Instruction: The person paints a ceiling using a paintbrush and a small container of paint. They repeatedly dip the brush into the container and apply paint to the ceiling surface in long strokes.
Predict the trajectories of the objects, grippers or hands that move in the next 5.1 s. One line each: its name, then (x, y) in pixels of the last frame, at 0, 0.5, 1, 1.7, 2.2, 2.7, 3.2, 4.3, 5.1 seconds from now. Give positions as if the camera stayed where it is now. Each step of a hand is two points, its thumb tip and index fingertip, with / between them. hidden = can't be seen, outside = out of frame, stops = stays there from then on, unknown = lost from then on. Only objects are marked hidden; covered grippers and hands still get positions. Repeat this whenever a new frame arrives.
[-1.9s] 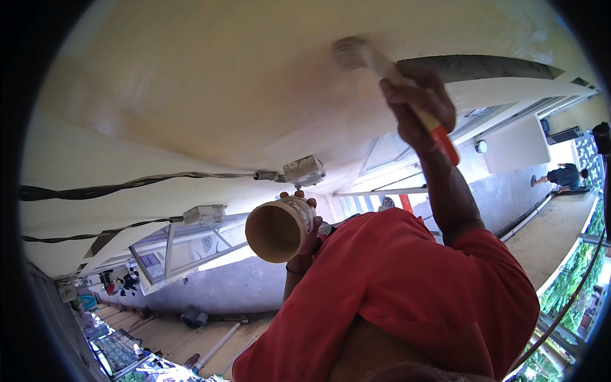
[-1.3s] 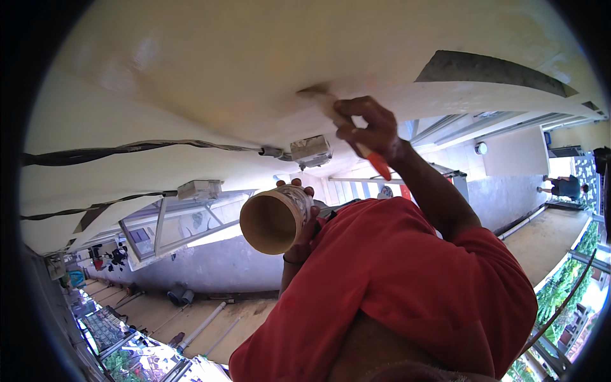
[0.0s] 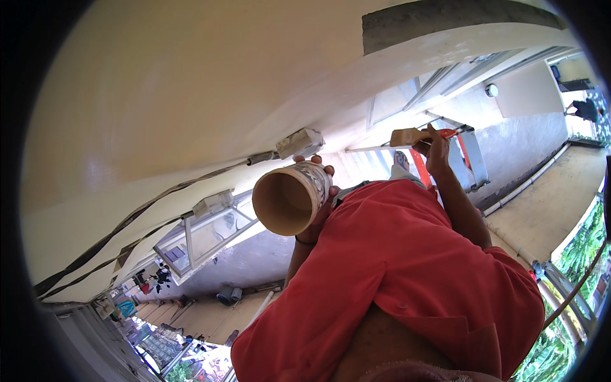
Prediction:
wooden paintbrush with orange tip: (420, 136) (432, 134) (451, 85) (400, 102) (323, 129) (313, 137) (342, 105) (322, 118) hidden
small round paint container: (289, 199) (318, 174) (323, 132) (309, 136) (323, 140) (317, 148) (324, 137) (321, 129) (279, 161)
left hand: (281, 186)/(298, 159) (296, 163)/(327, 138) (293, 142)/(324, 114) (273, 157)/(291, 123) (274, 157)/(293, 127) (274, 161)/(292, 128) (275, 157)/(291, 127) (281, 145)/(302, 118) (274, 179)/(270, 138)
right hand: (430, 124)/(421, 128) (451, 126)/(435, 128) (465, 79)/(450, 74) (406, 102)/(415, 61) (305, 156)/(306, 129) (305, 163)/(305, 139) (338, 105)/(339, 82) (311, 139)/(312, 124) unknown

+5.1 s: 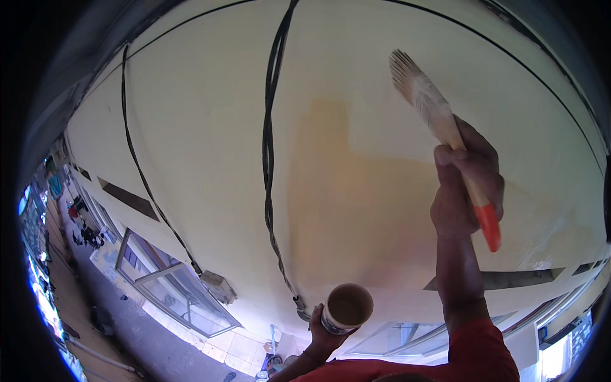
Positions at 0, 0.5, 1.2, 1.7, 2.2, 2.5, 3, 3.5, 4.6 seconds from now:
wooden paintbrush with orange tip: (449, 137) (343, 80) (320, 170) (336, 154) (433, 33) (399, 71) (378, 290) (359, 293) (386, 292)
small round paint container: (347, 308) (342, 304) (340, 306) (337, 307) (338, 309) (335, 307) (334, 310) (338, 311) (347, 312)
left hand: (348, 312)/(343, 295) (314, 299)/(335, 290) (312, 302)/(334, 293) (308, 304)/(331, 293) (308, 306)/(330, 296) (303, 304)/(325, 293) (302, 305)/(322, 294) (305, 304)/(328, 293) (310, 307)/(332, 297)
right hand: (436, 157)/(450, 153) (339, 95)/(338, 95) (322, 191)/(326, 190) (340, 170)/(336, 169) (409, 25)/(415, 23) (388, 62)/(393, 58) (371, 297)/(375, 284) (344, 302)/(349, 292) (389, 287)/(389, 284)

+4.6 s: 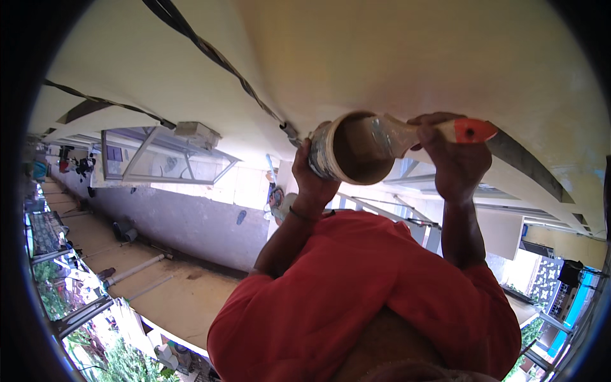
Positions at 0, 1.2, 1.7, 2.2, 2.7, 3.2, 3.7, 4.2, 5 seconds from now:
wooden paintbrush with orange tip: (415, 135) (391, 123) (403, 125) (413, 120) (502, 68) hidden hidden hidden hidden
small round paint container: (351, 148) (350, 134) (352, 135) (356, 133) (347, 128) (345, 129) (339, 126) (340, 128) (334, 135)
left hand: (301, 141)/(331, 126) (326, 134)/(345, 117) (316, 128)/(347, 117) (317, 125)/(350, 114) (314, 126)/(344, 114) (309, 130)/(338, 117) (305, 129)/(333, 114) (306, 130)/(334, 116) (296, 136)/(328, 121)
right hand: (422, 128)/(421, 123) (377, 130)/(385, 124) (388, 127)/(399, 121) (411, 114)/(412, 113) (523, 84)/(527, 70) unknown

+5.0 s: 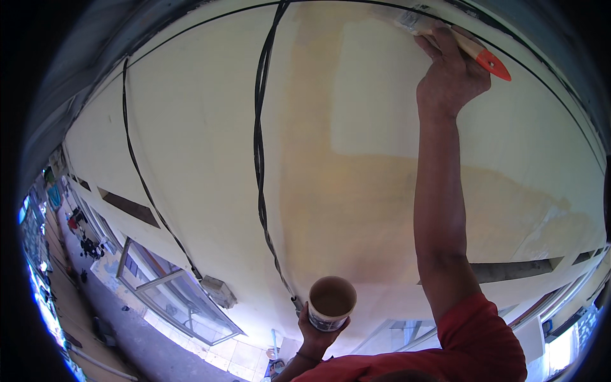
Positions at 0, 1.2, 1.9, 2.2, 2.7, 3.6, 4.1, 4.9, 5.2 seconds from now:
wooden paintbrush with orange tip: (444, 33) (511, 61) (536, 87) (566, 121) (550, 95) (579, 135) (555, 116) (553, 123) (535, 111)
small round paint container: (331, 303) (332, 303) (334, 304) (332, 305) (340, 303) (341, 307) (344, 306) (343, 305) (338, 306)
left hand: (304, 302)/(327, 293) (307, 301)/(332, 295) (312, 301)/(336, 298) (311, 301)/(336, 297) (319, 300)/(346, 297) (324, 303)/(348, 302) (325, 303)/(351, 301) (325, 301)/(349, 298) (319, 303)/(345, 300)
right hand: (438, 28)/(448, 25) (506, 58)/(509, 56) (537, 88)/(539, 88) (566, 116)/(566, 117) (547, 91)/(548, 89) (578, 129)/(580, 130) (555, 109)/(554, 104) (552, 126)/(550, 121) (533, 114)/(531, 109)

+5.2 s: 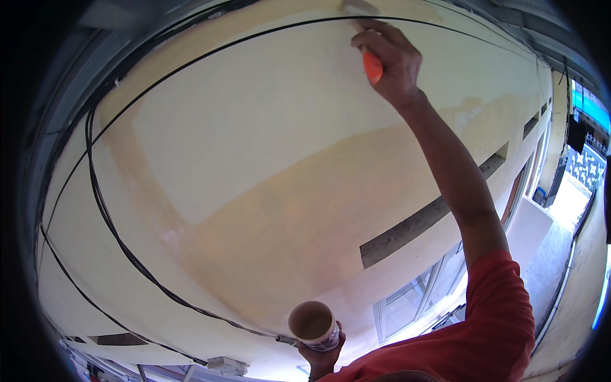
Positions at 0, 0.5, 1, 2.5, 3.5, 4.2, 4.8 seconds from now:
wooden paintbrush with orange tip: (366, 40) (429, 34) (415, 39) (383, 59) (365, 274) (333, 303) (343, 289)
small round paint container: (314, 325) (309, 329) (313, 325) (316, 329) (338, 321) stops
left hand: (296, 332)/(317, 316) (292, 335)/(311, 319) (297, 331)/(317, 318) (300, 333)/(319, 319) (311, 325)/(328, 309) (307, 327)/(322, 311) (305, 329)/(323, 313)
right hand: (366, 45)/(358, 42) (425, 34)/(424, 31) (412, 38)/(410, 37) (382, 60)/(375, 60) (362, 278)/(365, 261) (328, 316)/(327, 305) (336, 298)/(336, 286)

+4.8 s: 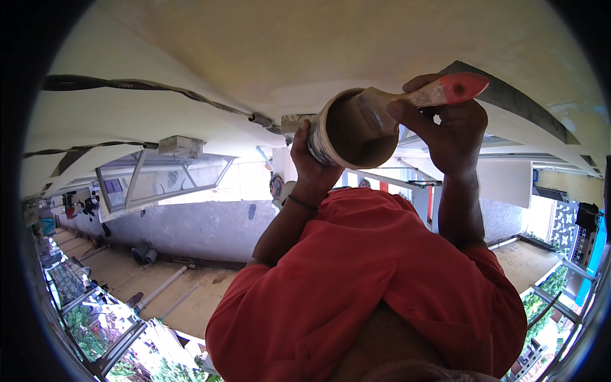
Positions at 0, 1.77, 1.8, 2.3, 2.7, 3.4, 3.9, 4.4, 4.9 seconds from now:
small round paint container: (352, 130) (337, 118) (335, 120) (330, 113) (317, 117) (321, 120) (315, 119) stops
left hand: (300, 120)/(335, 107) (306, 122)/(329, 102) (308, 125)/(328, 103) (293, 113)/(326, 98) (282, 120)/(319, 103) (287, 123)/(324, 108) (283, 121)/(318, 104) (285, 119)/(313, 102) (281, 119)/(311, 100)

